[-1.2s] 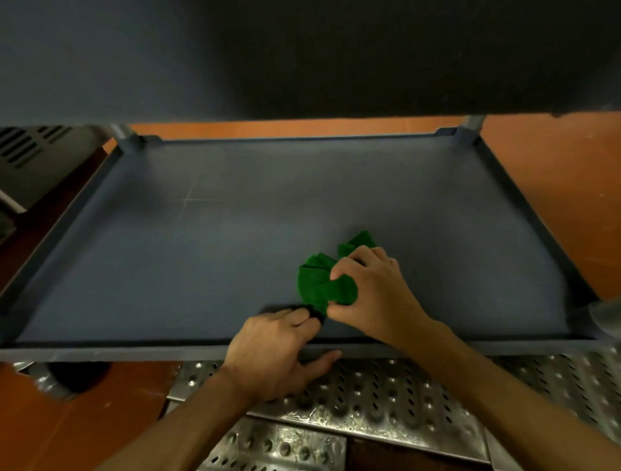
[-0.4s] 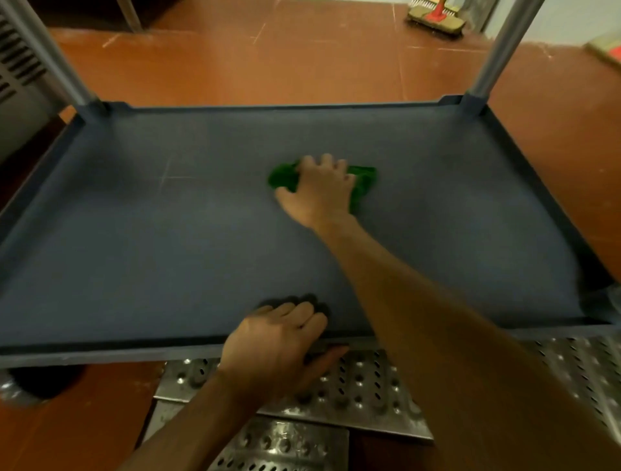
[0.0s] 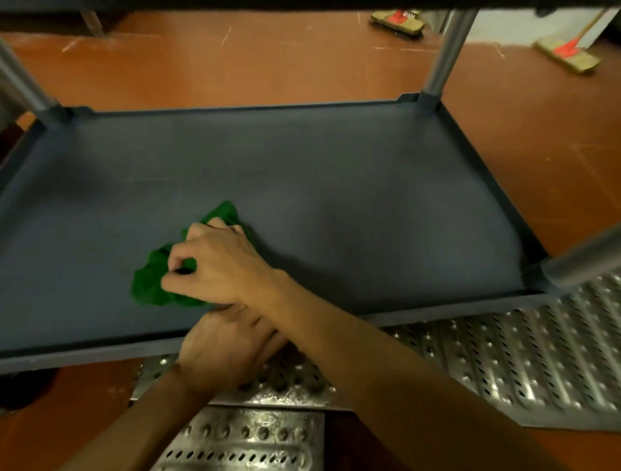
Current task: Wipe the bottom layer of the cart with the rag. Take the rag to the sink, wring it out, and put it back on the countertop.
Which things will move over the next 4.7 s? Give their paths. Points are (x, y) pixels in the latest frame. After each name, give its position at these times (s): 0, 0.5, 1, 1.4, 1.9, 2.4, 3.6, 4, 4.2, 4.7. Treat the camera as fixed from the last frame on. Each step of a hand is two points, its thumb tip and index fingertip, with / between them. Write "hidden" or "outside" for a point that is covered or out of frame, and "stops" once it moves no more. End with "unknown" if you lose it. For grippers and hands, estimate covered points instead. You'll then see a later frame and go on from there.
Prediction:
green rag: (184, 260) (220, 262) (293, 280) (390, 271) (298, 276) (106, 395) hidden hidden hidden hidden
left hand: (290, 319)/(275, 331) (256, 335)/(241, 330) (257, 344)/(231, 342) (257, 347)/(234, 336) (259, 344)/(230, 332) outside/(122, 314) unknown
right hand: (161, 276)/(171, 275) (198, 285)/(205, 287) (294, 295)/(304, 303) (396, 274)/(404, 288) (290, 288)/(302, 301) (117, 261)/(127, 341) unknown

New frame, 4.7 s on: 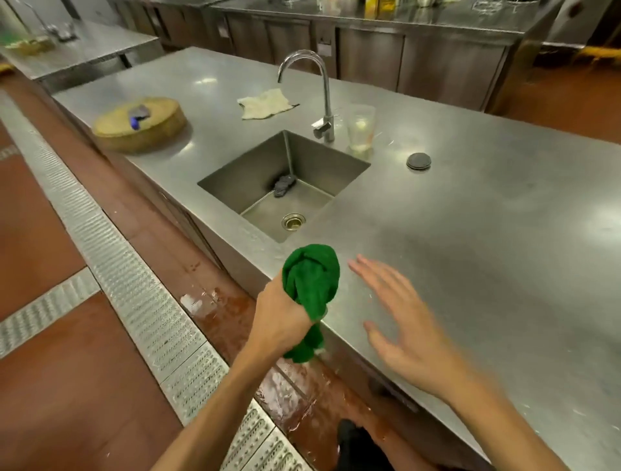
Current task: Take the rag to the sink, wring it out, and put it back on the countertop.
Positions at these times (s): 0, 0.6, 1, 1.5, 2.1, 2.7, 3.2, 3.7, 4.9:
green rag: (310, 291) (246, 203) (223, 152) (250, 115) (261, 96) (249, 110) (218, 128) (170, 137) (167, 148)
left hand: (324, 305)/(311, 298) (262, 198)/(257, 195) (206, 120)/(238, 135) (257, 115)/(250, 109) (267, 102)/(266, 90) (258, 101)/(264, 101) (211, 116)/(204, 116) (156, 116)/(155, 122) (156, 124)/(157, 124)
right hand: (367, 319)/(349, 263) (255, 183)/(241, 166) (245, 154)/(234, 138) (248, 134)/(254, 133) (244, 113)/(243, 111) (240, 111)/(242, 120) (214, 127)/(234, 129) (182, 130)/(188, 129) (181, 149)/(193, 138)

